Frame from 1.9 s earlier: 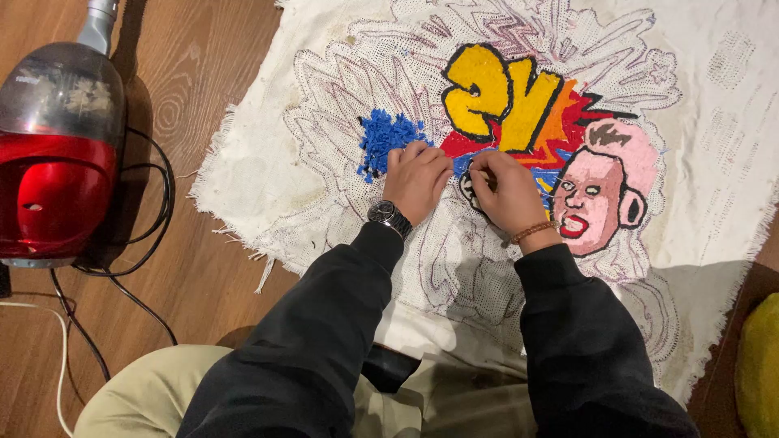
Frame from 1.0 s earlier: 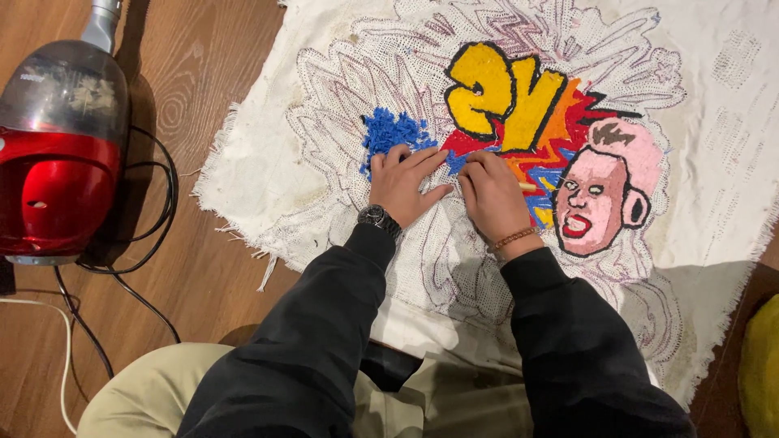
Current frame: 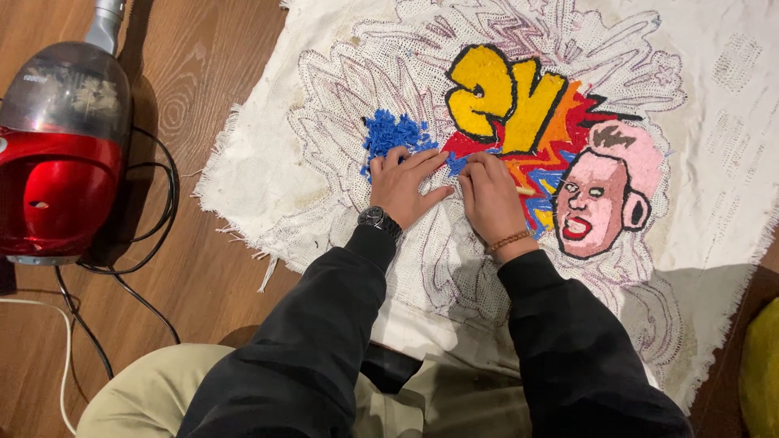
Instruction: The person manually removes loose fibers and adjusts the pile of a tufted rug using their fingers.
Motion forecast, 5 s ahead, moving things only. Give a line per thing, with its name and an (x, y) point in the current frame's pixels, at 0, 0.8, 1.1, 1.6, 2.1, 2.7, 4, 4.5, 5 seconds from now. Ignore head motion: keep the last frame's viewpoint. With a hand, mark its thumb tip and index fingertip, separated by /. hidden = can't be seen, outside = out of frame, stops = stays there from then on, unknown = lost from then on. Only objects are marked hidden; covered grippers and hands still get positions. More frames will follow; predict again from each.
thin wooden-handled pick tool: hidden (523, 194) hidden hidden hidden (526, 199) hidden (527, 208) (529, 209)
left hand: (448, 187)/(447, 151) (451, 189)/(447, 152) (450, 181)/(442, 165) (450, 173)/(442, 174) (442, 160)/(441, 145) (454, 189)/(448, 159) stops
right hand: (460, 176)/(464, 177) (464, 169)/(466, 174) (465, 173)/(467, 174) (465, 174)/(467, 175) (462, 178)/(466, 180) (461, 177)/(465, 180) (476, 170)/(474, 172) (464, 182)/(467, 185) (466, 181)/(470, 184)

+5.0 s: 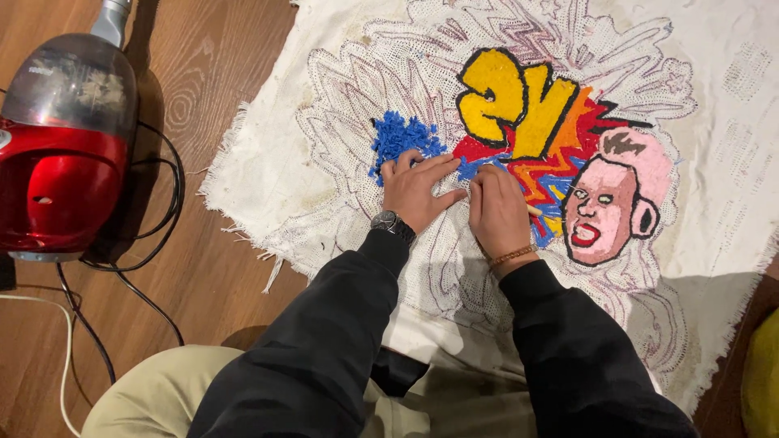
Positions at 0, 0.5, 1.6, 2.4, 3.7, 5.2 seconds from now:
left hand: (464, 192)/(458, 160) (451, 163)/(447, 165) (459, 192)/(453, 163) (460, 192)/(453, 163) (429, 151)/(437, 137) (460, 190)/(460, 164)
right hand: (471, 182)/(474, 185) (472, 184)/(474, 184) (471, 183)/(476, 184) (478, 167)/(479, 169) (477, 182)/(477, 181) (471, 183)/(473, 184)

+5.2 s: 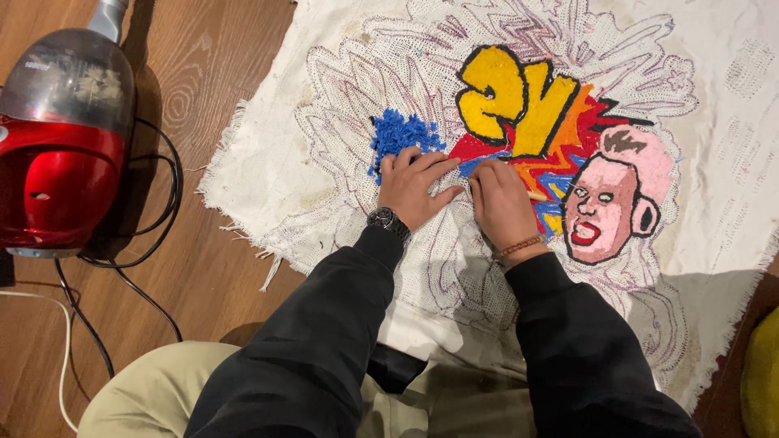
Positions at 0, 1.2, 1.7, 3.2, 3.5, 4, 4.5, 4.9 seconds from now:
thin wooden-handled pick tool: hidden hidden hidden hidden hidden (538, 198) (499, 184) hidden
left hand: (459, 187)/(459, 160) (460, 187)/(461, 160) (457, 178)/(452, 177) (460, 172)/(460, 168) (455, 167)/(454, 157) (456, 184)/(453, 157) (458, 173)/(461, 166) (461, 163)/(456, 167)

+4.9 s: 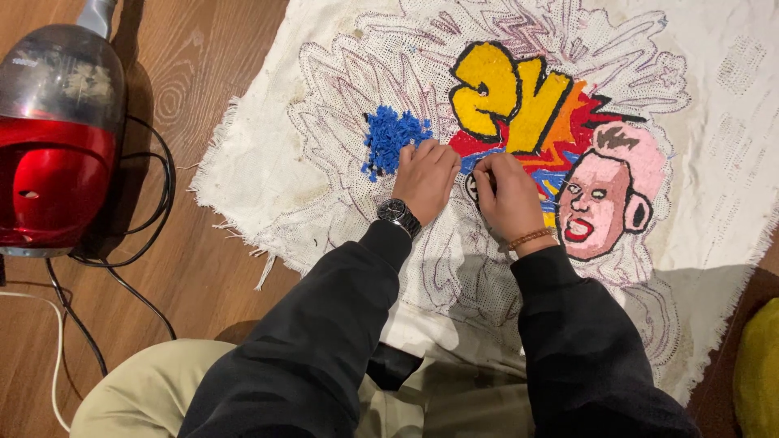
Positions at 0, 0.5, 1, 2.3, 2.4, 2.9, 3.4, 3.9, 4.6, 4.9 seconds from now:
thin wooden-handled pick tool: hidden hidden hidden hidden (541, 200) (551, 226) (551, 225) hidden hidden hidden
left hand: (460, 163)/(454, 166) (433, 154)/(442, 137) (454, 179)/(458, 158) (461, 178)/(457, 153) (458, 177)/(458, 160) (454, 168)/(454, 152) (458, 171)/(459, 170) (435, 146)/(431, 150) (459, 180)/(457, 150) (459, 181)/(457, 150)

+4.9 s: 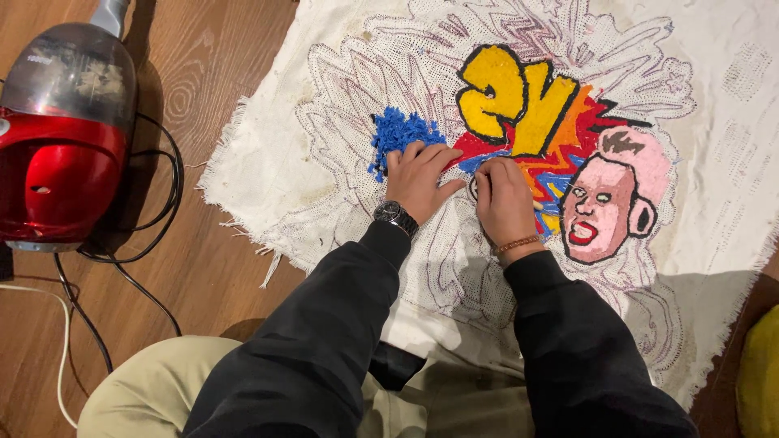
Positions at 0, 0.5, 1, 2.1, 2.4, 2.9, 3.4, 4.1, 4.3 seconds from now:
left hand: (462, 183)/(461, 152) (463, 177)/(464, 160) (467, 166)/(463, 168) (458, 178)/(458, 143) stops

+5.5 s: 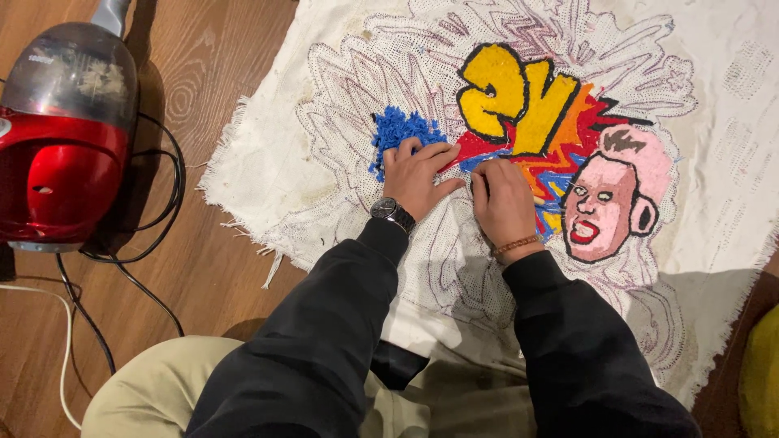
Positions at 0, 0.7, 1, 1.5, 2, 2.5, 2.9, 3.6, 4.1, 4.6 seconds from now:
left hand: (459, 182)/(459, 147) (464, 183)/(460, 148) (459, 174)/(462, 155) (463, 164)/(464, 166) (412, 144)/(417, 127) (463, 167)/(458, 169) (429, 139)/(426, 146) (463, 178)/(461, 152) stops

